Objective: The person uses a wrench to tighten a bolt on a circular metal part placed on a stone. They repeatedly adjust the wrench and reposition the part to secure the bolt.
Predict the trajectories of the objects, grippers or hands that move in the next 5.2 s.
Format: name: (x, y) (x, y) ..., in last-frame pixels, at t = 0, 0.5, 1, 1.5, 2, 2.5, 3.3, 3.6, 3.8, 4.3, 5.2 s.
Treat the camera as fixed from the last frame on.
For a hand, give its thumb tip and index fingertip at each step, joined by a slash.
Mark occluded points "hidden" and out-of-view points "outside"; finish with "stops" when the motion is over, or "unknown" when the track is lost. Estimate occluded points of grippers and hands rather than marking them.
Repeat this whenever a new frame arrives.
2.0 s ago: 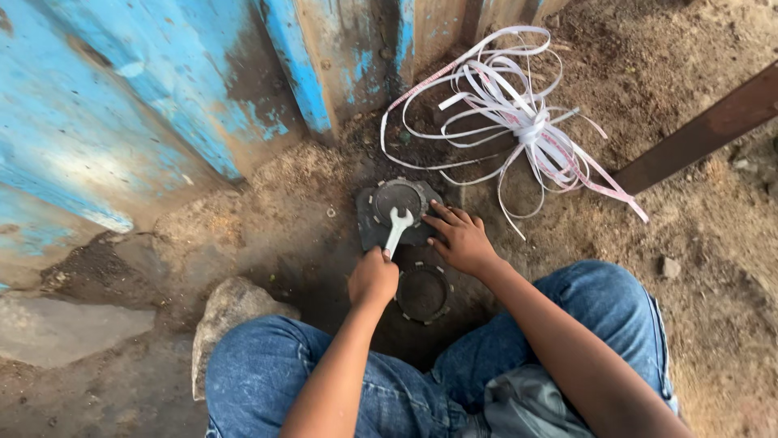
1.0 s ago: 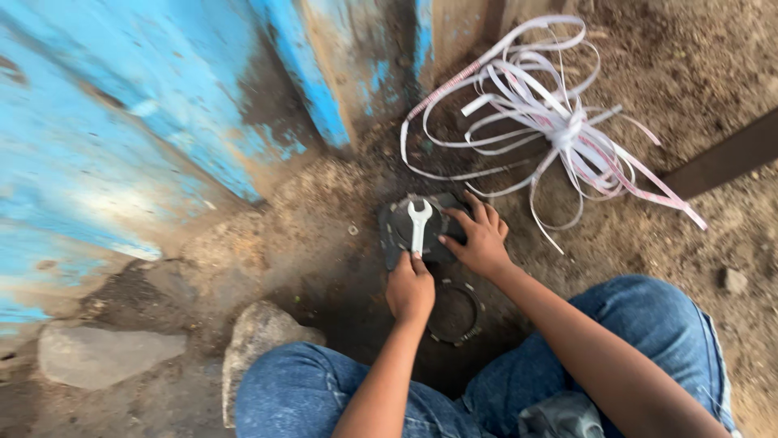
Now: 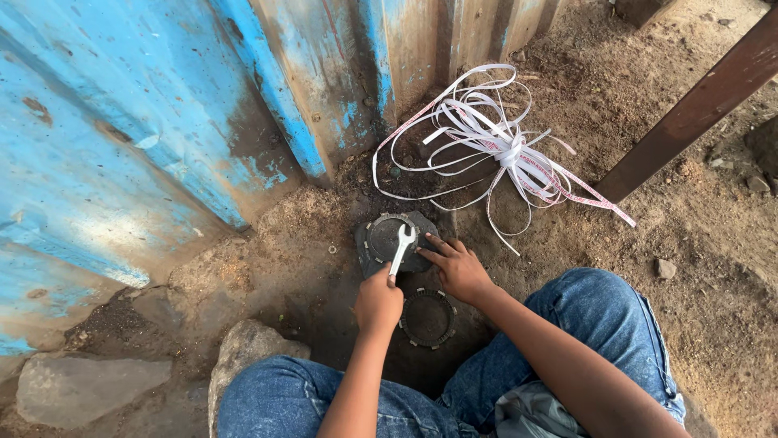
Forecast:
silver open-ended wrench: (399, 258) (405, 261) (401, 251) (395, 250) (396, 245) (386, 254) (389, 243) (372, 234) (369, 228) (393, 229) (387, 242)
toothed metal clutch ring: (391, 240) (391, 240) (391, 240) (391, 240) (391, 240) (393, 239) (397, 226) (363, 244) (370, 251) (383, 236) (411, 232)
left hand: (390, 280)/(389, 266) (397, 284)/(397, 265) (393, 282)/(390, 261) (389, 278)/(386, 259) (392, 280)/(388, 257) (381, 281)/(378, 262) (385, 271)/(381, 250) (372, 257)/(367, 242) (371, 254)/(371, 239) (388, 259)/(383, 240) (385, 263)/(384, 269)
right hand: (443, 272)/(420, 250) (442, 277)/(422, 251) (439, 285)/(415, 252) (442, 280)/(423, 252) (445, 283)/(426, 253) (449, 258)/(452, 226) (421, 254)/(415, 222) (404, 263)/(394, 243) (401, 250)/(404, 220) (399, 265)/(397, 262) (435, 231)/(434, 231)

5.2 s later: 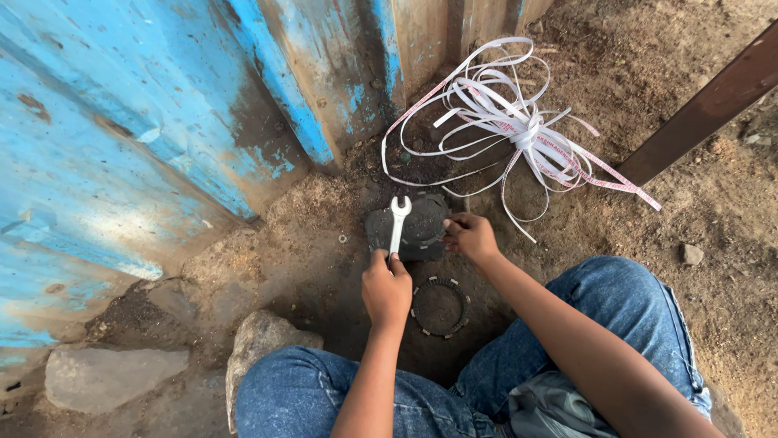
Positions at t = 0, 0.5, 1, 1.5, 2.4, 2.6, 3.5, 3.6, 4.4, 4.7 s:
silver open-ended wrench: (396, 234) (391, 243) (396, 246) (393, 248) (389, 259) (394, 248) (381, 242) (402, 236) (460, 258) (460, 252)
toothed metal clutch ring: (421, 223) (410, 235) (410, 225) (410, 225) (410, 225) (410, 225) (410, 225) (410, 225) (402, 231) (394, 235)
left hand: (395, 255)/(394, 260) (391, 262)/(388, 265) (395, 266)/(394, 268) (390, 264)/(388, 263) (381, 274)/(380, 274) (387, 277)/(382, 275) (394, 267)/(393, 263) (421, 269)/(417, 252) (406, 262)/(404, 253) (408, 259)/(399, 252)
right hand: (445, 220)/(444, 219) (438, 248)/(448, 229) (447, 261)/(435, 244) (446, 262)/(430, 243) (450, 252)/(436, 236) (453, 254)/(436, 235) (425, 249)/(425, 241) (406, 253)/(414, 239) (458, 247)/(442, 245) (457, 260)/(445, 249)

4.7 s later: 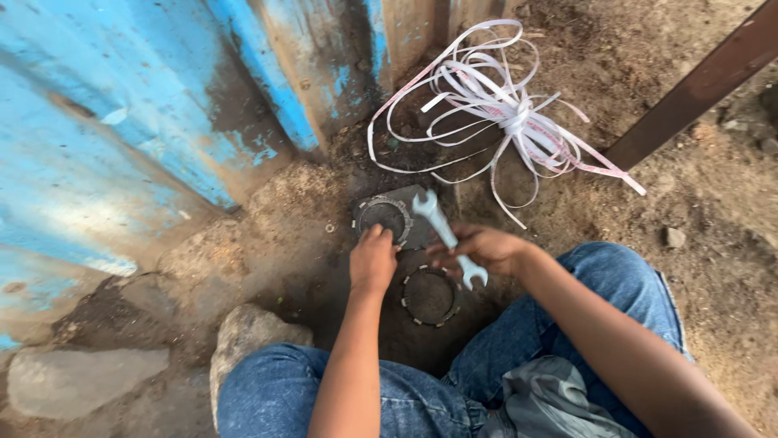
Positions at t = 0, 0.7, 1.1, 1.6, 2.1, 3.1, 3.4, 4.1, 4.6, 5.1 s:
silver open-ended wrench: (450, 240) (450, 247) (458, 228) (442, 212) (457, 214) (447, 229) (445, 227) (441, 235) (441, 207) (460, 194)
left hand: (397, 247)/(388, 241) (390, 228)/(380, 209) (397, 236)/(363, 209) (400, 244)/(354, 204) (405, 241)/(373, 191) stops
right hand: (448, 247)/(435, 237) (445, 245)/(437, 244) (461, 245)/(453, 224) (451, 227)/(462, 234) (467, 219)/(481, 222) (460, 226)/(477, 230) (453, 226)/(474, 237) (450, 231)/(472, 241) (448, 218)/(466, 232) (453, 219)/(471, 229)

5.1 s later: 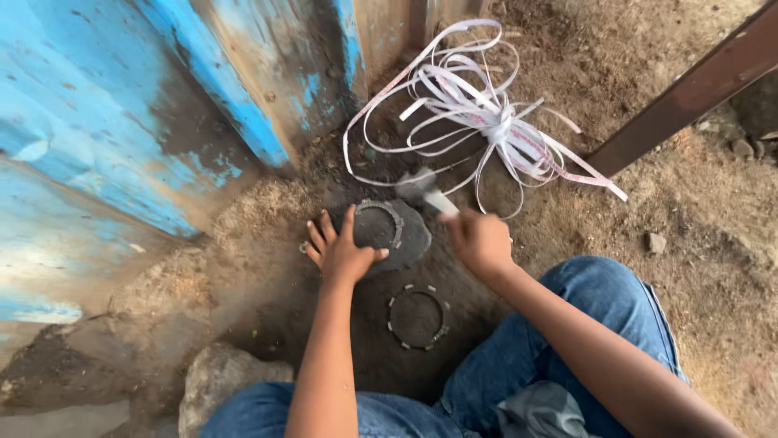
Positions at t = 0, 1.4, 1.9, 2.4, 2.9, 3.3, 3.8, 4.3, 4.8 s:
silver open-ended wrench: (444, 204) (440, 222) (443, 204) (432, 238) (436, 208) (447, 206) (444, 206) (429, 245) (436, 208)
right hand: (437, 232)/(456, 241) (449, 232)/(457, 238) (450, 221)/(460, 229) (440, 242)/(455, 245) (437, 217)/(449, 232) (451, 217)/(462, 231) (451, 222)/(463, 229) (440, 249)/(450, 256) (442, 234)/(447, 241)

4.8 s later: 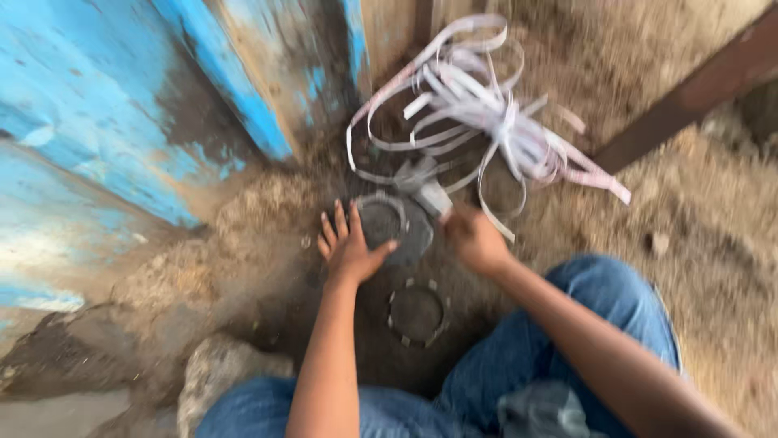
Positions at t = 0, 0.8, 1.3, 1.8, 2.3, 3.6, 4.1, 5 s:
silver open-ended wrench: (438, 202) (451, 209) (429, 232) (471, 205) (422, 248) (431, 246) (460, 184) (425, 240)
right hand: (443, 228)/(448, 235) (455, 223)/(458, 227) (440, 242)/(455, 253) (450, 222)/(450, 230) (432, 256)/(444, 259) (444, 247)/(457, 252) (452, 220)/(456, 225) (438, 242)/(443, 241)

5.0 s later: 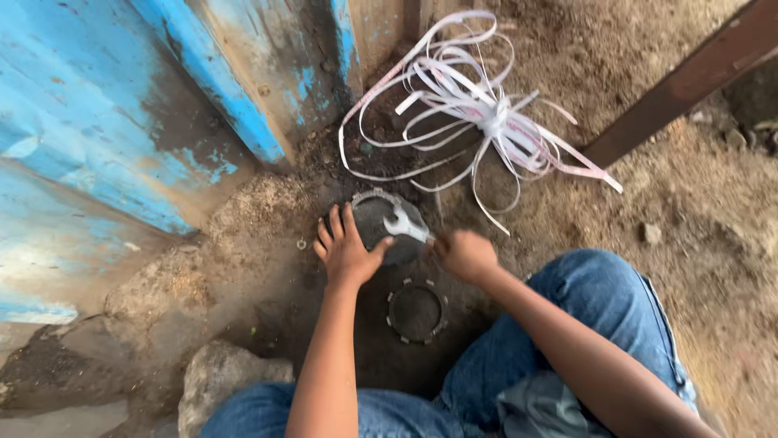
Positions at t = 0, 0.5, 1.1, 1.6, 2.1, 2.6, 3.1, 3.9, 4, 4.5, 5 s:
silver open-ended wrench: (421, 235) (453, 193) (419, 193) (424, 228) (414, 217) (427, 220) (499, 204) (461, 210) (462, 207) (467, 162) (480, 175)
left hand: (391, 241)/(346, 203) (392, 241)/(345, 204) (386, 247)/(339, 209) (388, 245)/(342, 206) (387, 244)/(341, 206) (389, 245)/(342, 206) (390, 243)/(335, 210) (369, 249)/(302, 242) (375, 248)/(311, 250) (364, 176)/(322, 153) (403, 234)/(350, 189)
right hand: (434, 237)/(438, 235) (438, 221)/(449, 228) (428, 224)/(441, 229) (436, 235)/(447, 235) (424, 242)/(432, 237) (435, 237)/(447, 244) (488, 195)/(485, 204) (441, 207)/(438, 213) (447, 207)/(443, 211) (454, 157)/(446, 173) (480, 185)/(482, 207)

